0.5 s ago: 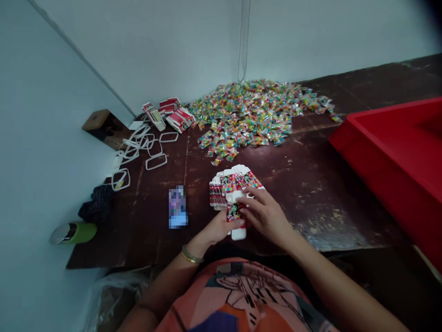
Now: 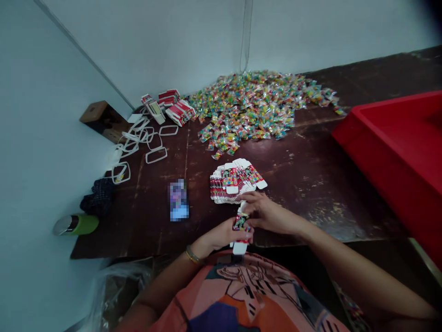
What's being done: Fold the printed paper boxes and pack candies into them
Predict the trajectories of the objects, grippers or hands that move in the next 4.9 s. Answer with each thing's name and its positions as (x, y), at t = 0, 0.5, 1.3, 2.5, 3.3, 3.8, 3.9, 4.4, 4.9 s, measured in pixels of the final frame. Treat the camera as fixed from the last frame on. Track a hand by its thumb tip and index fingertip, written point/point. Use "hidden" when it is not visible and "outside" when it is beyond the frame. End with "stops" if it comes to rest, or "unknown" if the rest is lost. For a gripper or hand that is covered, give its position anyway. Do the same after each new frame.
colorful printed paper box: (242, 228) (240, 237) (244, 247) (219, 249) (243, 223) (243, 221) (239, 220) (260, 232) hidden
left hand: (253, 234)/(251, 235) (250, 238)/(246, 241) (244, 243)/(242, 237) (219, 252)/(223, 235) (241, 213)/(250, 218) (243, 216)/(248, 214) (241, 212)/(245, 211) (261, 224)/(257, 216) (257, 217)/(261, 217)
right hand: (245, 225)/(244, 225) (247, 232)/(246, 224) (250, 235)/(247, 235) (281, 224)/(274, 212) (252, 214)/(250, 209) (248, 219)/(240, 214) (247, 220)/(238, 212) (265, 223)/(257, 214) (311, 211)/(303, 206)

